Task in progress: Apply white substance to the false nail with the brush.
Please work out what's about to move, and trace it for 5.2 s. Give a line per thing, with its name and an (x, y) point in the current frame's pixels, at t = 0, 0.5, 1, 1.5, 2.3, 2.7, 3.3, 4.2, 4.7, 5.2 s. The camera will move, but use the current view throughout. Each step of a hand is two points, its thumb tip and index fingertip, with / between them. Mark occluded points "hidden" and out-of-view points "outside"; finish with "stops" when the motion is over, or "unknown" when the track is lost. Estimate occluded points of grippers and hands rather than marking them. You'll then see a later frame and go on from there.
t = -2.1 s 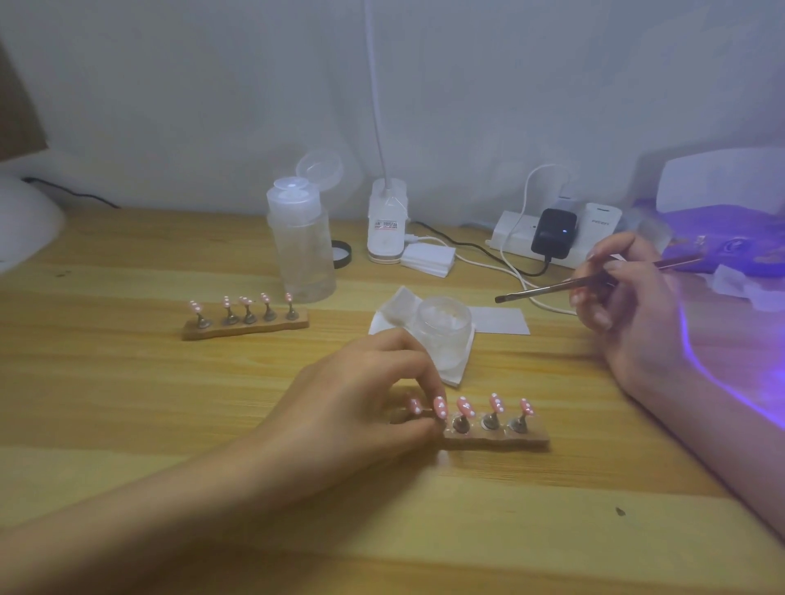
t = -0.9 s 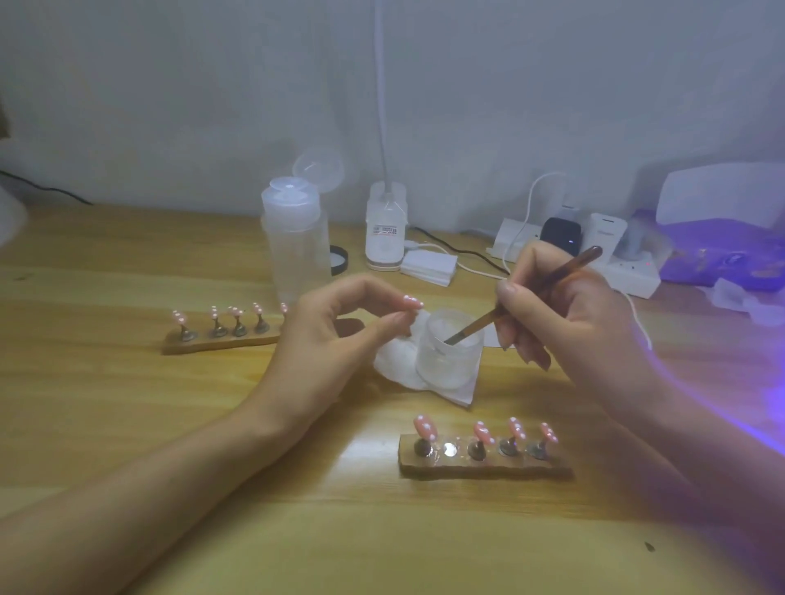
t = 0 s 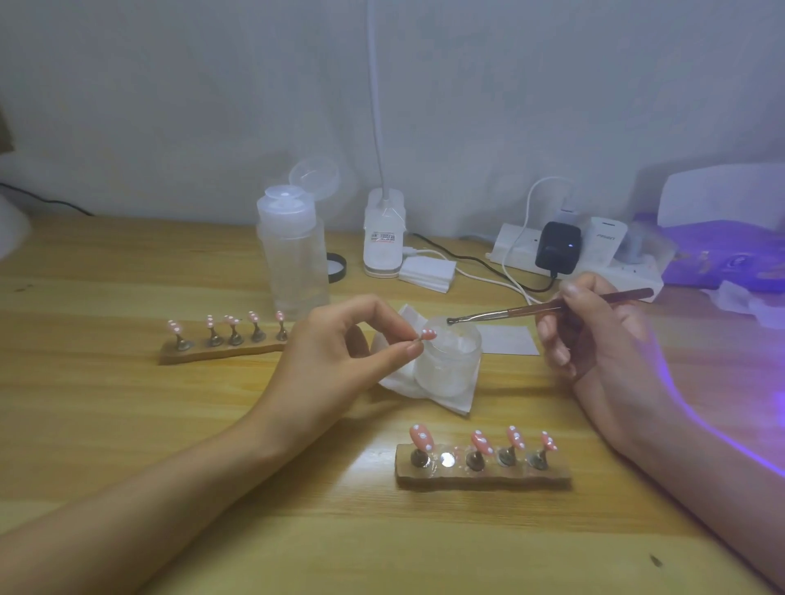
right hand: (563, 278)/(573, 307) (547, 283)/(560, 313) (552, 280)/(564, 308) (555, 285)/(566, 313) (548, 285)/(564, 317) (548, 290)/(567, 321) (549, 289)/(563, 318) (548, 289)/(562, 317) (550, 285)/(562, 314) (557, 288)/(565, 312)

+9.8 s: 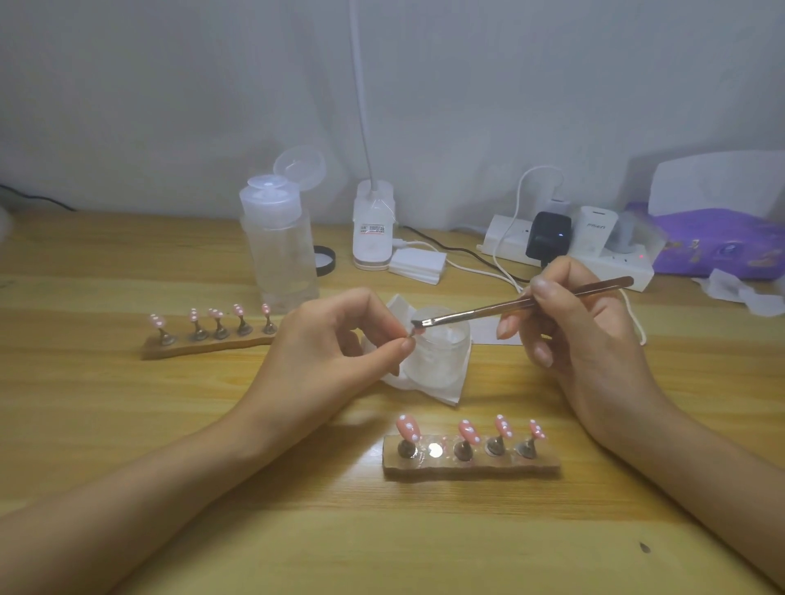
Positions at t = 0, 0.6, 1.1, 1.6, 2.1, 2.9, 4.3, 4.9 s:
brown-handled nail brush: (524, 303) (526, 303) (530, 304) (574, 294) (586, 302) (519, 306) (528, 303) (527, 302)
right hand: (536, 274)/(545, 303) (538, 275)/(545, 303) (537, 277)/(546, 302) (576, 270)/(595, 294) (583, 296)/(578, 276) (542, 274)/(547, 301) stops

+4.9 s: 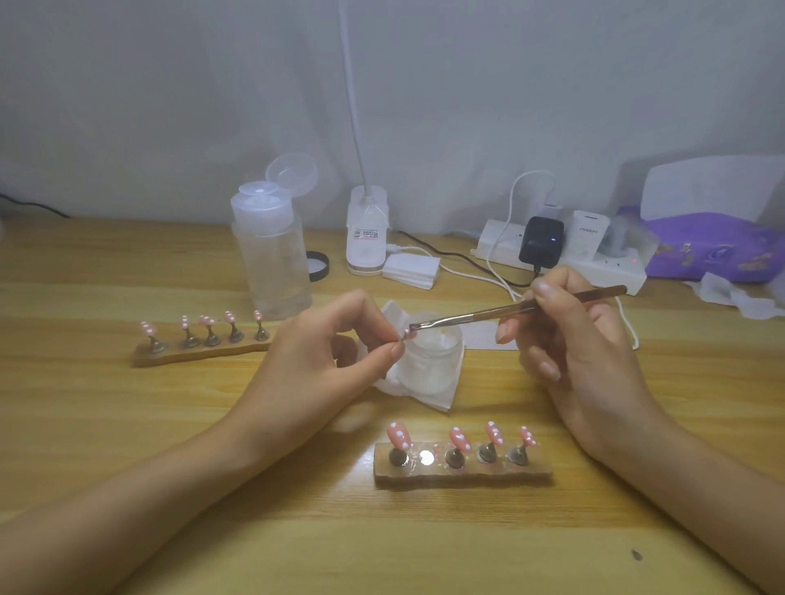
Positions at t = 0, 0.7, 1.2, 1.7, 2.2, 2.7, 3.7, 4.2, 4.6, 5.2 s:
brown-handled nail brush: (519, 308) (526, 309) (521, 310) (521, 309) (534, 306) (535, 305) (530, 306) (528, 306) (547, 301) (508, 302)
pink polka-dot false nail on metal holder: (408, 335) (409, 335) (406, 337) (408, 336) (383, 304) (422, 320) (433, 442) stops
pink polka-dot false nail on metal holder: (457, 447) (457, 447) (457, 447) (457, 447) (457, 447) (457, 447) (457, 447) (476, 471) (383, 312) (392, 300)
left hand: (405, 347)/(389, 354) (400, 349)/(389, 357) (403, 352)/(390, 357) (406, 351)/(388, 357) (390, 317)/(383, 313) (448, 321)/(436, 319) (439, 458)/(450, 450) (484, 453)/(459, 457) (409, 322)/(396, 327) (390, 317)/(397, 314)
right hand: (532, 277)/(543, 307) (536, 278)/(544, 309) (534, 279)/(538, 308) (540, 278)/(541, 308) (550, 278)/(553, 303) (545, 277)/(546, 302) (541, 280)/(545, 302) (542, 279)/(545, 303) (559, 271)/(566, 304) (484, 282)/(493, 311)

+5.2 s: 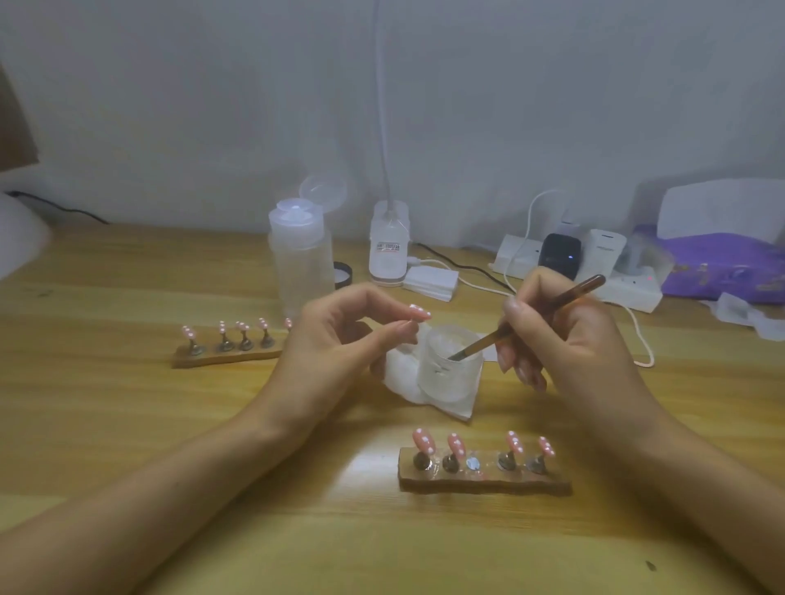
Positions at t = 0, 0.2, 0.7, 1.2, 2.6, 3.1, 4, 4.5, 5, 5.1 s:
brown-handled nail brush: (527, 319) (532, 321) (545, 320) (532, 318) (534, 325) (531, 319) (529, 321) (537, 319) (533, 322) (539, 317)
pink polka-dot false nail on metal holder: (418, 314) (419, 328) (424, 334) (426, 338) stops
left hand: (417, 330)/(423, 327) (416, 342)/(415, 340) (415, 342)/(423, 344) (419, 350)/(417, 350) (421, 353)/(411, 355) (418, 354)/(418, 349) (420, 356)/(409, 358) stops
right hand: (505, 299)/(513, 327) (520, 294)/(529, 325) (556, 297)/(559, 317) (515, 295)/(523, 322) (545, 292)/(554, 319) (550, 289)/(551, 317) (544, 288)/(550, 320) (548, 291)/(559, 320) (542, 291)/(548, 320) (551, 289)/(558, 316)

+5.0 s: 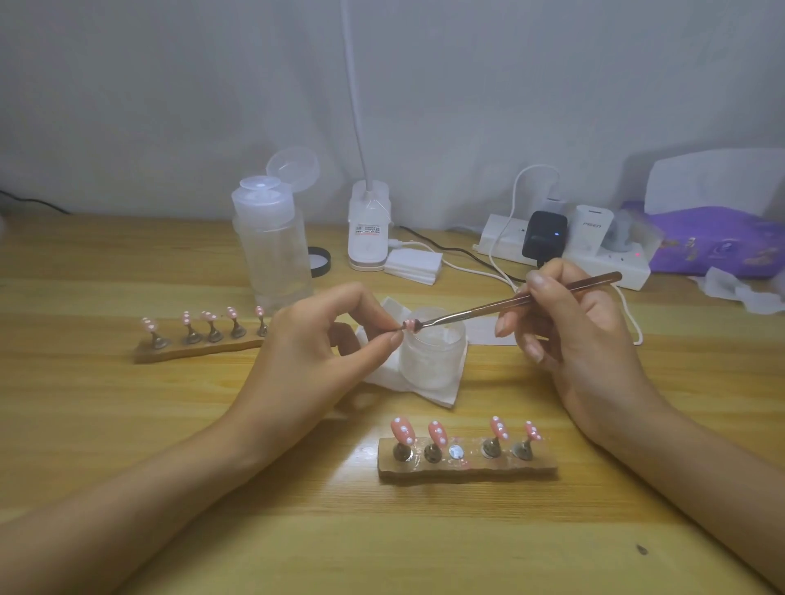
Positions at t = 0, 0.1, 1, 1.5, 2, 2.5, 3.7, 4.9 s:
brown-handled nail brush: (519, 301) (525, 295) (526, 300) (522, 298) (532, 300) (526, 294) (533, 300) (580, 292)
right hand: (528, 267)/(535, 297) (537, 266)/(545, 293) (535, 269)/(544, 299) (538, 266)/(542, 297) (540, 268)/(546, 303) (542, 264)/(549, 295) (544, 269)/(551, 299) (587, 265)/(599, 288)

